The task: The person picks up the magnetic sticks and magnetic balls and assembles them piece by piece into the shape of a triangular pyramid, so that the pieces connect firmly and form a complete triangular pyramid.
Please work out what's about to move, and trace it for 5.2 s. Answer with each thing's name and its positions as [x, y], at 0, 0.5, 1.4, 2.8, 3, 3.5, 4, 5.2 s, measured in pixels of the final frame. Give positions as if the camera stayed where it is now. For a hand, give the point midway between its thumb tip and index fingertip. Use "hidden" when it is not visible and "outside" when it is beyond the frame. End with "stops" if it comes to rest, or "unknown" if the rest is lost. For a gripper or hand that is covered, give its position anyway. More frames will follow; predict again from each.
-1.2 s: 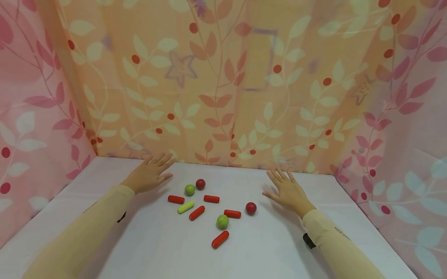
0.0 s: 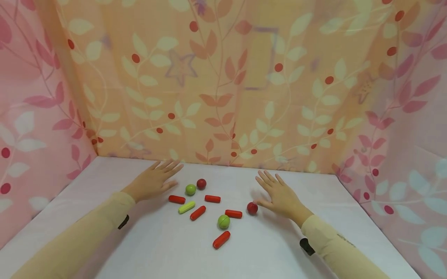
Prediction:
red magnetic stick: [177, 199] [177, 199] [177, 199] [177, 199] [177, 199] [177, 199] [178, 200] [198, 189]
red magnetic ball: [252, 208] [252, 208] [252, 208] [252, 208] [252, 208] [252, 208] [251, 208] [242, 197]
left hand: [177, 176] [181, 181] [184, 187] [185, 191] [180, 195] [174, 202] [172, 202] [192, 191]
right hand: [255, 190] [255, 188] [252, 193] [253, 200] [253, 201] [254, 205] [251, 207] [242, 196]

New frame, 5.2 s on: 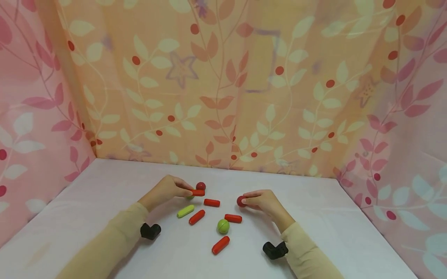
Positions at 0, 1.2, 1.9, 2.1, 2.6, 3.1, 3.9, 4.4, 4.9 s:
red magnetic stick: [198, 192] [219, 195] [221, 197] [221, 197] [221, 196] stops
red magnetic ball: [242, 201] [234, 197] [233, 199] [233, 198] [233, 198] [235, 197] stops
left hand: [192, 194] [215, 196] [215, 198] [215, 198] [216, 197] [202, 184] [190, 186] [191, 191] [196, 190]
right hand: [242, 199] [234, 195] [233, 196] [233, 196] [233, 196] [235, 195] stops

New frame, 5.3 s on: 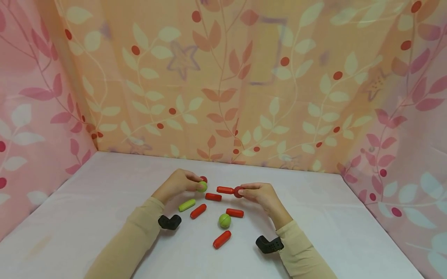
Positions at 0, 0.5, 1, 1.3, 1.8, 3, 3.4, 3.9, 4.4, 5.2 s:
red magnetic stick: [225, 190] [225, 190] [225, 190] [224, 191] [224, 190] [224, 191] [224, 191] [227, 193] [229, 197] [230, 199]
red magnetic ball: [238, 191] [238, 192] [238, 192] [238, 192] [237, 192] [237, 193] [237, 193] [240, 196] [243, 203] [243, 206]
green magnetic ball: [202, 186] [207, 187] [209, 187] [210, 188] [211, 189] [211, 189] [211, 188] [213, 191] [216, 192] [217, 192]
left hand: [202, 186] [207, 186] [209, 187] [210, 188] [211, 189] [209, 188] [209, 187] [212, 190] [215, 191] [216, 191]
right hand: [239, 189] [239, 190] [238, 190] [238, 190] [238, 191] [237, 191] [237, 190] [236, 192] [233, 198] [230, 198]

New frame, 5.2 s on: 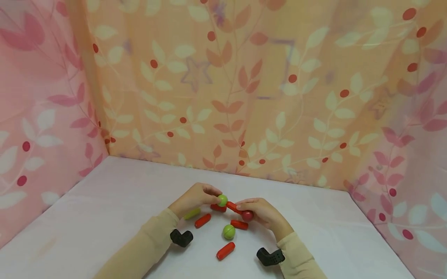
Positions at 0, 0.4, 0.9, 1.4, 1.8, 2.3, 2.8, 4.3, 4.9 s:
green magnetic ball: [222, 200] [226, 197] [227, 195] [228, 194] [228, 194] [229, 193] [229, 195] [231, 192] [232, 191]
red magnetic stick: [218, 208] [218, 208] [218, 208] [218, 208] [218, 208] [218, 208] [219, 207] [221, 199] [223, 199]
red magnetic ball: hidden [207, 191] [207, 191] [208, 190] [209, 190] [219, 192] stops
left hand: [221, 199] [211, 185] [204, 183] [206, 186] [205, 193] [213, 204] [215, 208] [217, 203] [219, 204]
right hand: [235, 208] [238, 204] [240, 203] stops

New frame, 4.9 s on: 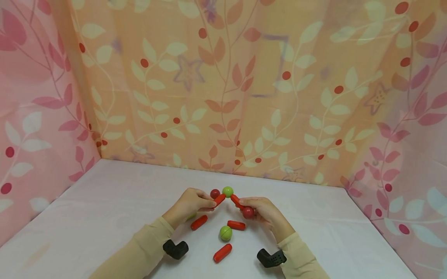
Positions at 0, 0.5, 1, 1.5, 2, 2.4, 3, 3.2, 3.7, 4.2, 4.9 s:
red magnetic stick: [237, 201] [237, 202] [239, 207] [239, 210] [240, 212] [239, 210] [242, 208] stops
red magnetic ball: [248, 212] [247, 214] [249, 220] [248, 223] [247, 227] [247, 226] [248, 223] stops
green magnetic ball: [228, 191] [228, 192] [230, 195] [232, 198] [234, 198] [234, 196] [236, 195] [238, 195] stops
red magnetic stick: [219, 200] [219, 199] [220, 202] [221, 204] [222, 204] [222, 202] [224, 199] stops
left hand: [215, 206] [214, 205] [215, 207] [216, 208] [217, 208] [216, 206] [209, 193] [211, 192] [214, 192] [215, 198] [211, 201]

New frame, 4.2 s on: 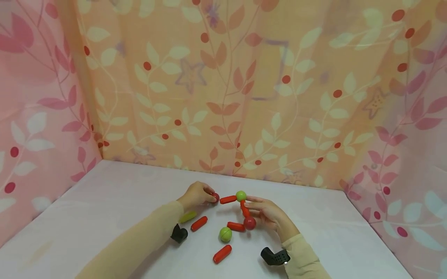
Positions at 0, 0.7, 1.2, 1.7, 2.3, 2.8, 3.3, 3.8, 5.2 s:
red magnetic stick: [244, 209] [244, 209] [244, 209] [234, 200] [228, 200] stops
red magnetic ball: [249, 223] [249, 223] [249, 222] [241, 210] [236, 210] stops
green magnetic ball: [241, 196] [241, 196] [240, 195] [228, 190] [222, 191] stops
red magnetic stick: [228, 199] [227, 199] [227, 199] [218, 196] [213, 198] stops
red magnetic ball: [214, 198] [212, 201] [215, 203] [207, 202] stops
yellow-green magnetic stick: [188, 217] [188, 217] [188, 217] [188, 217] [188, 217] [188, 217] [188, 217] [188, 217] [203, 207]
left hand: [215, 199] [212, 202] [214, 204] [206, 203] [201, 205] [201, 206] [202, 206] [190, 211] [197, 209]
right hand: [245, 201] [245, 202] [244, 201] [234, 199] [228, 200] [230, 200] [237, 209] stops

